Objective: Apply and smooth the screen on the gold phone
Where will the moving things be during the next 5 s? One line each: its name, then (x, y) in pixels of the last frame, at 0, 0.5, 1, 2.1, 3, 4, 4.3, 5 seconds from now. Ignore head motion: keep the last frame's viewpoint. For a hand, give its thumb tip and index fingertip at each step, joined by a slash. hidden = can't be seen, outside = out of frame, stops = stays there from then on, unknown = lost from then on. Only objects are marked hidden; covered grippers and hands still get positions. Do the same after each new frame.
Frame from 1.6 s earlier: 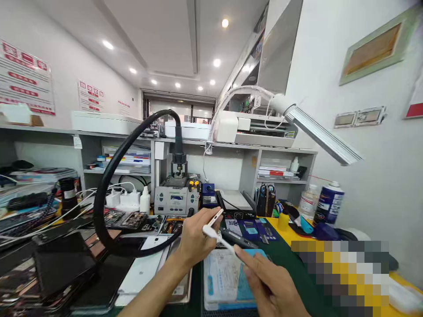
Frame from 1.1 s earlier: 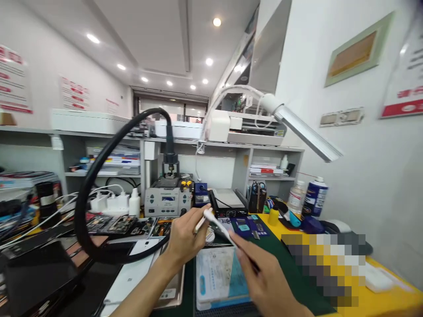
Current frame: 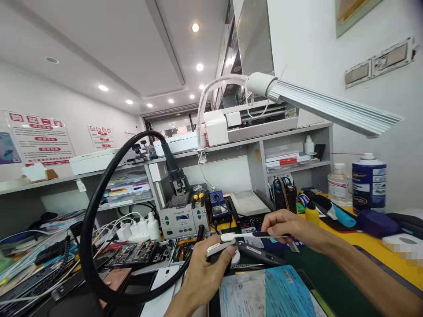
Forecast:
white toothbrush with black grip: (253, 235) (245, 221) (247, 227) (237, 233) (246, 229) (240, 234) (243, 233) (257, 225)
left hand: (234, 245)/(238, 251) (234, 244)/(238, 240) (235, 246)/(240, 244) (233, 243)/(239, 239) (234, 244)/(238, 248) (236, 244)/(239, 258) stops
right hand: (266, 232)/(264, 236) (266, 209)/(263, 205) (264, 212)/(260, 205) (255, 213)/(253, 218) (264, 210)/(266, 214) (253, 216)/(256, 222) (257, 216)/(266, 222) (268, 208)/(280, 213)

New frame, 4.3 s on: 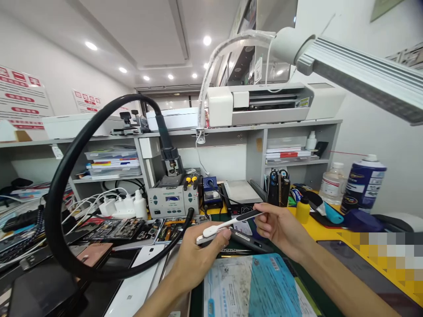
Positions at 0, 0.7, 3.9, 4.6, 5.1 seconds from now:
white toothbrush with black grip: (237, 220) (252, 213) (233, 217) (220, 223) (238, 219)
right hand: (253, 205)/(262, 212) (266, 198)/(278, 204) (258, 197)/(252, 201) (245, 209)/(249, 215) (257, 198)/(252, 201)

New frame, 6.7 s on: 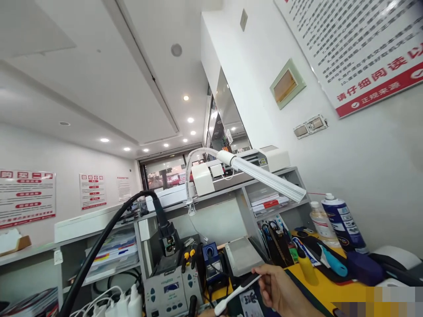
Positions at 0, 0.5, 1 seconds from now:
white toothbrush with black grip: (241, 290) (236, 295) (231, 301)

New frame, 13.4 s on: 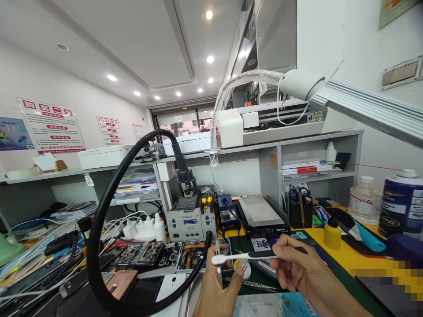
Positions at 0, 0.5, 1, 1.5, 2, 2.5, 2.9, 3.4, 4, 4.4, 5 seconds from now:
gold phone: (219, 269) (221, 271) (222, 272) (222, 276) (221, 277) (221, 279) (220, 274) (220, 275) (219, 277) stops
white toothbrush with black grip: (256, 256) (257, 251) (256, 249) (257, 252) (257, 252) (257, 250) (261, 273) (263, 270) (261, 264) (264, 279) (258, 252)
left hand: (237, 264)/(224, 249) (240, 268)/(226, 256) (239, 270)/(225, 254) (239, 273)/(227, 258) (238, 271)/(224, 256) (238, 273)/(223, 254) (238, 273)/(225, 256) (239, 273)/(225, 255) (238, 273)/(225, 256) (238, 274)/(225, 257) (238, 275)/(229, 263)
right hand: (269, 240)/(279, 254) (271, 239)/(281, 253) (271, 240)/(281, 253) (271, 239)/(284, 254) (272, 240)/(283, 256) (272, 242)/(285, 255) (272, 248)/(285, 259) (276, 252)/(286, 260) (278, 255)/(286, 262) (277, 253)/(284, 260) (277, 251)/(283, 258)

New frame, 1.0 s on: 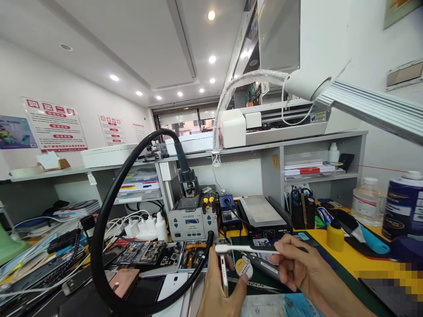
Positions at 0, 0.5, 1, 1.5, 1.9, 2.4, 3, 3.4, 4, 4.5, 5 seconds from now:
white toothbrush with black grip: (259, 250) (261, 252) (260, 253) (261, 251) (264, 274) (266, 271) (265, 265) (268, 280) (262, 253) (262, 251) (260, 255)
left hand: (242, 271)/(227, 254) (242, 273)/(229, 259) (241, 272)/(226, 256) (241, 274)/(226, 255) (241, 274)/(227, 257) (242, 274)/(227, 256) (241, 274)/(228, 257) (241, 275)/(228, 258) (241, 276)/(231, 263) (240, 273)/(229, 259) (240, 273)/(228, 258)
right hand: (274, 241)/(284, 255) (275, 240)/(288, 256) (276, 241)/(287, 257) (276, 243)/(288, 256) (276, 250)/(288, 261) (280, 253)/(290, 262) (282, 256)/(290, 263) (280, 255)/(287, 262) (281, 252)/(286, 259) (282, 255)/(286, 259) (278, 250)/(286, 259)

